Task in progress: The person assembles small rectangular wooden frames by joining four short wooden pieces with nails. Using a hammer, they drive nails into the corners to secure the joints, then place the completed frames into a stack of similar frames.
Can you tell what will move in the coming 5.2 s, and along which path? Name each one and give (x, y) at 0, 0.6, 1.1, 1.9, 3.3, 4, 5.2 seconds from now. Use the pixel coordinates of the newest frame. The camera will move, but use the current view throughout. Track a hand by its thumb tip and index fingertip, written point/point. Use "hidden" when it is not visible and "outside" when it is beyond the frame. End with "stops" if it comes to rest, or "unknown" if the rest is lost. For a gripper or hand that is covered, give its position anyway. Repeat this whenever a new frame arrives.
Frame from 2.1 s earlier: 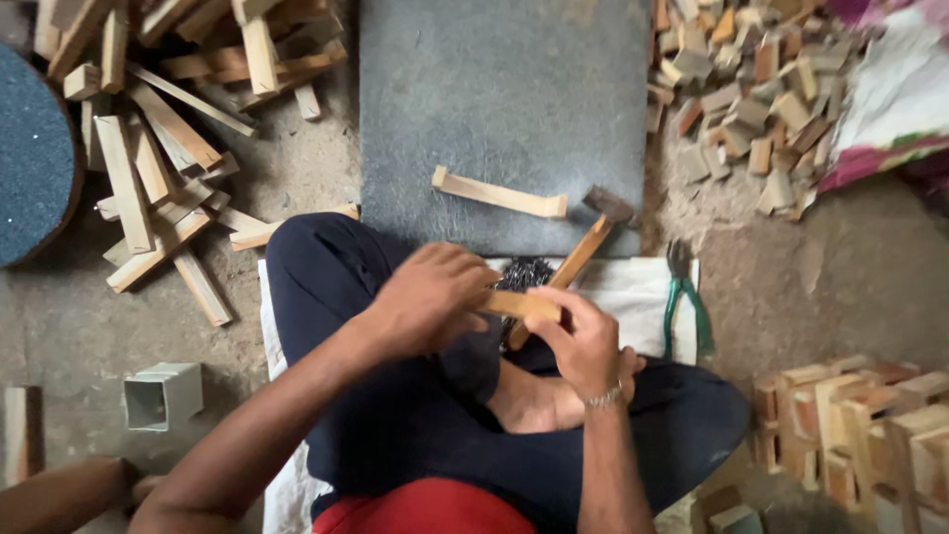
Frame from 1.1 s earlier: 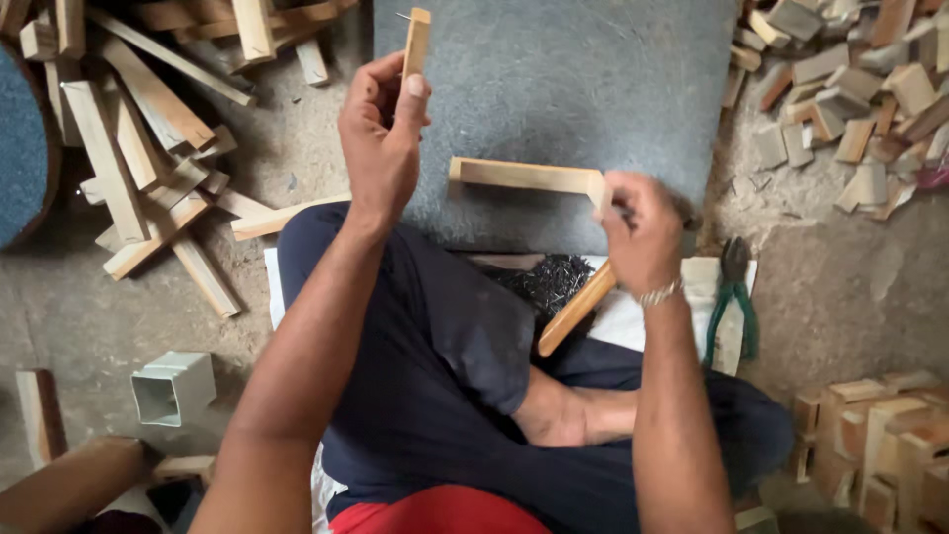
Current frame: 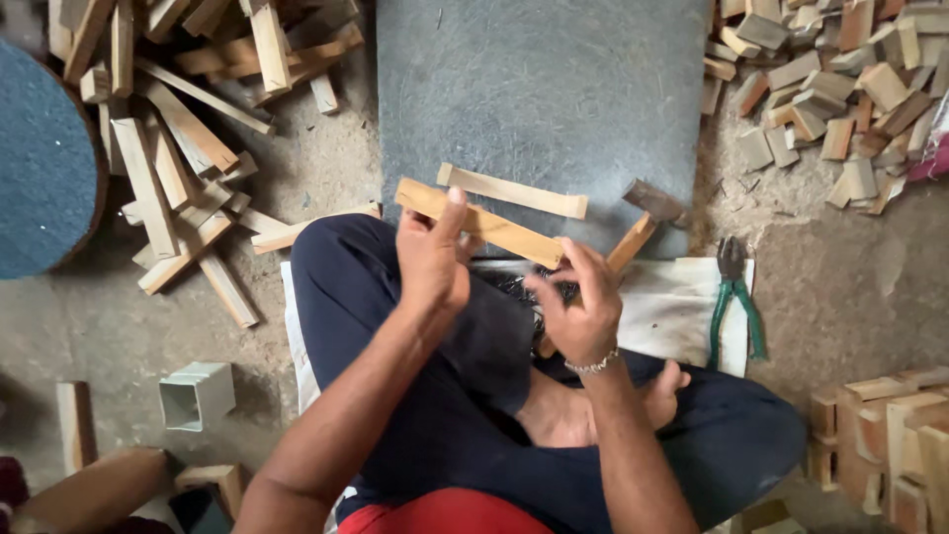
wooden-handled hammer: (623, 254) (623, 254) (623, 254) (623, 254) (653, 274) (887, 509) (669, 275)
golden-brown wooden strip: (477, 223) (515, 206) (527, 205) (532, 208) (512, 180) (511, 189) (506, 177)
left hand: (455, 192)/(442, 190) (562, 232)/(580, 208) (568, 235)/(589, 204) (579, 236)/(587, 207) (576, 205)/(585, 166) (568, 215)/(589, 113) (481, 174)/(455, 156)
right hand: (534, 277)/(567, 240) (573, 233)/(588, 207) (573, 235)/(591, 201) (568, 236)/(584, 206) (616, 267)/(611, 264) (655, 331)/(680, 314) (578, 230)/(628, 185)

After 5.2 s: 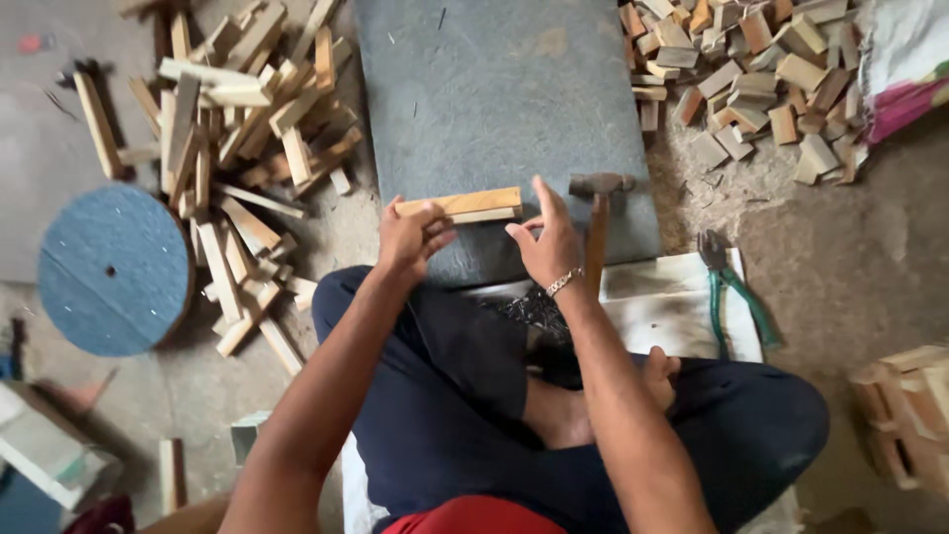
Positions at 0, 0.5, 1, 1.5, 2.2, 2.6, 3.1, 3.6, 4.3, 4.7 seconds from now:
wooden-handled hammer: (596, 245) (596, 245) (596, 245) (596, 245) (596, 245) (596, 245) (596, 245) (582, 252) (614, 244) (575, 240)
golden-brown wooden strip: (458, 203) (462, 179) (467, 187) (466, 195) (465, 196) (467, 194) (461, 193) (469, 194) (469, 202) (429, 195)
pale U-shaped wooden frame section: (472, 217) (466, 194) hidden hidden hidden hidden hidden (464, 206) (458, 216) (501, 224)
left hand: (432, 203)/(417, 198) (454, 204)/(405, 180) (505, 210)/(517, 187) (515, 214)/(517, 183) (518, 214)/(521, 187) (516, 215)/(523, 186) (521, 213)/(514, 173) (523, 208)/(513, 125) (520, 219)/(498, 133) (496, 207)/(498, 178)
right hand: (510, 225)/(539, 178) (510, 206)/(520, 182) (514, 214)/(522, 186) (515, 213)/(525, 185) (520, 212)/(525, 188) (525, 215)/(527, 189) (575, 270)/(619, 247) (582, 303)/(585, 302) (579, 298)/(608, 293) (559, 268)/(564, 284)

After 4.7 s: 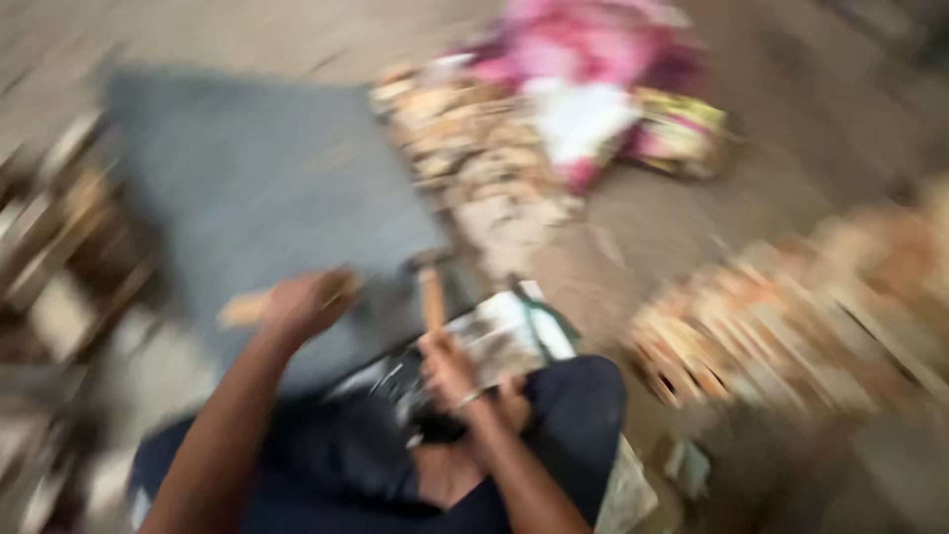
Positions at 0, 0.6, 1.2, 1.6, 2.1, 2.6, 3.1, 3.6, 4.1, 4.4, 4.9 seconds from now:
golden-brown wooden strip: (285, 300) (410, 339) outside outside hidden hidden hidden hidden hidden hidden hidden
pale U-shaped wooden frame section: (368, 310) (446, 303) outside outside hidden hidden hidden hidden hidden hidden hidden
pale cream wooden strip: hidden hidden hidden hidden hidden hidden (339, 360) (427, 348) (426, 331) (393, 304) (379, 300)
left hand: (357, 298)/(352, 272) (375, 301)/(380, 295) (426, 339)/(418, 322) (423, 344)/(414, 332) (291, 304)/(298, 292) (104, 266)/(88, 270) (279, 403)/(273, 388) (372, 373)/(379, 369) (422, 350)/(419, 325) (411, 307)/(406, 285) (409, 293)/(401, 271)
right hand: (425, 339)/(431, 353) (434, 359)/(438, 338) outside outside (485, 403)/(493, 390) (483, 403)/(492, 398) (456, 368)/(475, 325) (469, 335)/(480, 295) (451, 317)/(453, 298) (496, 247)/(496, 234) (535, 228)/(535, 219)

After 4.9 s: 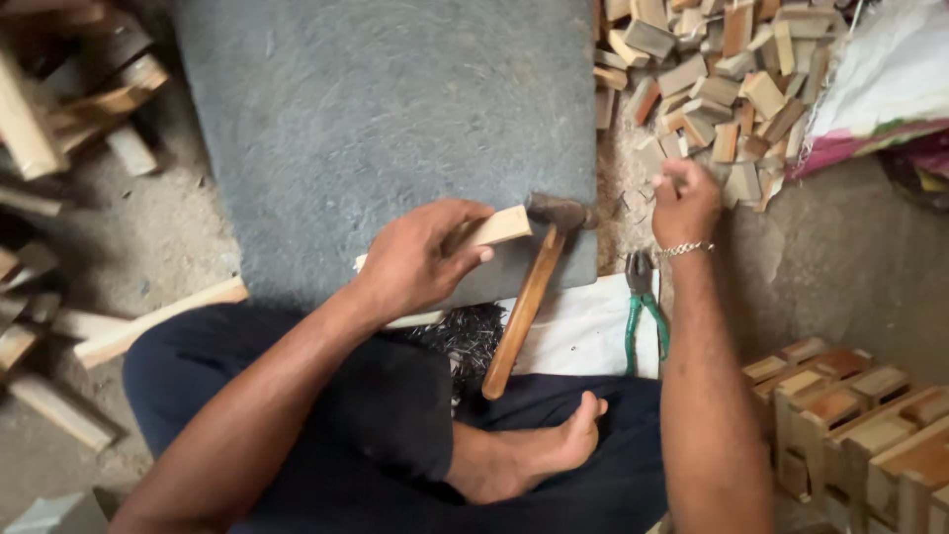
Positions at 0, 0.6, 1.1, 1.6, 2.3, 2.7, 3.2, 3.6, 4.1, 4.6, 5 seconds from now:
wooden-handled hammer: (534, 289) (534, 289) (534, 289) (534, 289) (534, 289) (534, 289) (534, 289) (534, 289) (534, 289) (534, 289) (561, 294)
pale cream wooden strip: (445, 242) (427, 231) (420, 219) (414, 211) (420, 213) (419, 214) (417, 214) (418, 215) (419, 217) (425, 215) (414, 211)
small wooden block with orange end: (670, 166) (643, 204) (502, 241) (486, 240) (486, 245) (485, 245) (484, 245) (485, 245) (486, 247) hidden hidden
left hand: (491, 251)/(489, 210) (474, 247)/(476, 211) (474, 251)/(490, 218) (466, 247)/(486, 219) (489, 245)/(493, 217) (491, 246)/(492, 214) (489, 248)/(488, 213) (490, 249)/(488, 213) (494, 250)/(492, 214) (492, 249)/(497, 212) (485, 241)/(490, 208)
right hand: (662, 172)/(669, 160) (628, 227)/(662, 208) (497, 241)/(500, 208) (491, 240)/(497, 206) (491, 243)/(498, 205) (489, 242)/(498, 206) (489, 243)/(498, 205) (490, 243)/(499, 205) (490, 245)/(497, 207) (515, 263)/(545, 232) (533, 308)/(531, 295)

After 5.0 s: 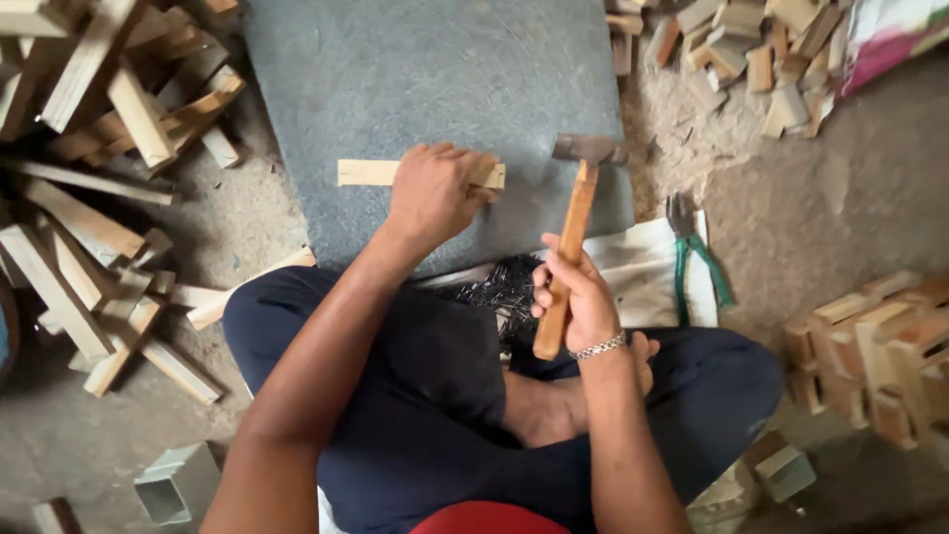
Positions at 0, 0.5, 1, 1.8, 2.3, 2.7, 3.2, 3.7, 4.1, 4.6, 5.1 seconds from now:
wooden-handled hammer: (571, 237) (815, 415) (597, 237) (578, 231) stops
pale cream wooden strip: (421, 174) (424, 176) (410, 177) (500, 234) (512, 215) (482, 155) (465, 147) (467, 184) (442, 193) (449, 189) (455, 190)
small pale wooden block: hidden hidden hidden hidden hidden (669, 35) (637, 141) (549, 196) (526, 206) hidden hidden
left hand: (491, 195)/(492, 162) (486, 195)/(470, 129) (481, 197)/(454, 115) (488, 192)/(460, 158) (499, 221)/(505, 200) (478, 177)/(469, 141) (466, 171)/(457, 134) (458, 196)/(472, 182) (507, 220)/(510, 191) (516, 213)/(520, 185) (517, 213)/(524, 183)
right hand: (549, 258)/(548, 247) (603, 326)/(611, 316) (551, 286)/(570, 287) (511, 263)/(537, 229) (593, 174)/(581, 173) (655, 43)/(671, 43) (652, 155)/(649, 121) (536, 202)/(547, 172) (528, 209)/(528, 178) stops

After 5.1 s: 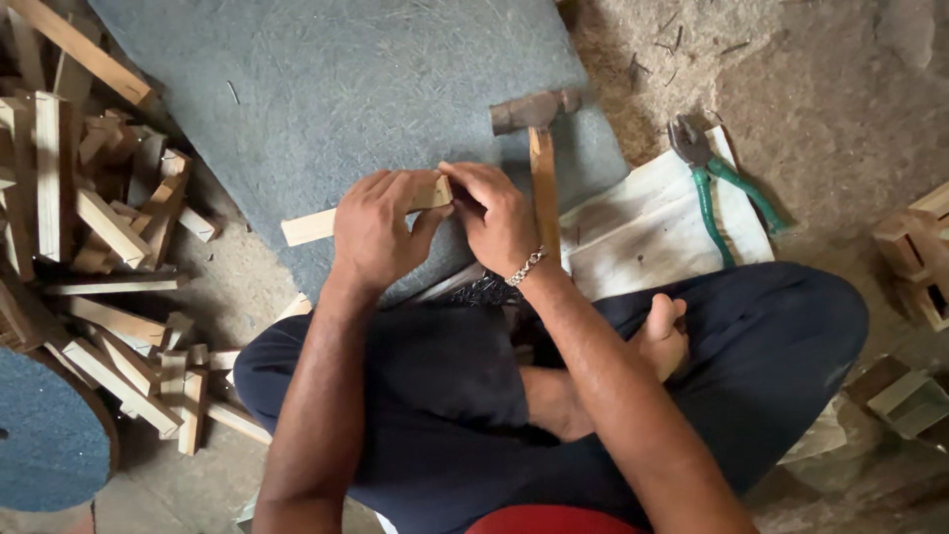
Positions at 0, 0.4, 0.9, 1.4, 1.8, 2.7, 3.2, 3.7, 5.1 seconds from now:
wooden-handled hammer: (544, 193) (544, 193) (544, 193) (541, 187) (541, 202) (573, 209) (523, 212) (546, 178) (515, 261)
pale cream wooden strip: (368, 212) (372, 211) (370, 210) (352, 215) (326, 229) (313, 244) (343, 282) (410, 205) (409, 238)
small wooden block with orange end: hidden hidden hidden hidden hidden (250, 287) (267, 272) (337, 224) (336, 246)
small pale wooden block: hidden hidden hidden hidden hidden (390, 227) (420, 265) (485, 179) (473, 215)
left hand: (443, 211)/(433, 180) (444, 209)/(434, 177) (442, 209)/(432, 176) (444, 209)/(427, 169) (426, 194)/(379, 122) (417, 216)/(332, 136) (330, 261)/(307, 230) (360, 217)/(336, 179) (266, 514)/(290, 475)
right hand: (457, 201)/(442, 164) (460, 202)/(442, 167) (462, 200)/(444, 167) (512, 216)/(535, 183) (507, 246)/(517, 239) (532, 280)/(551, 280) (495, 242)/(506, 245) (509, 212)/(546, 194) (493, 283)/(516, 238)

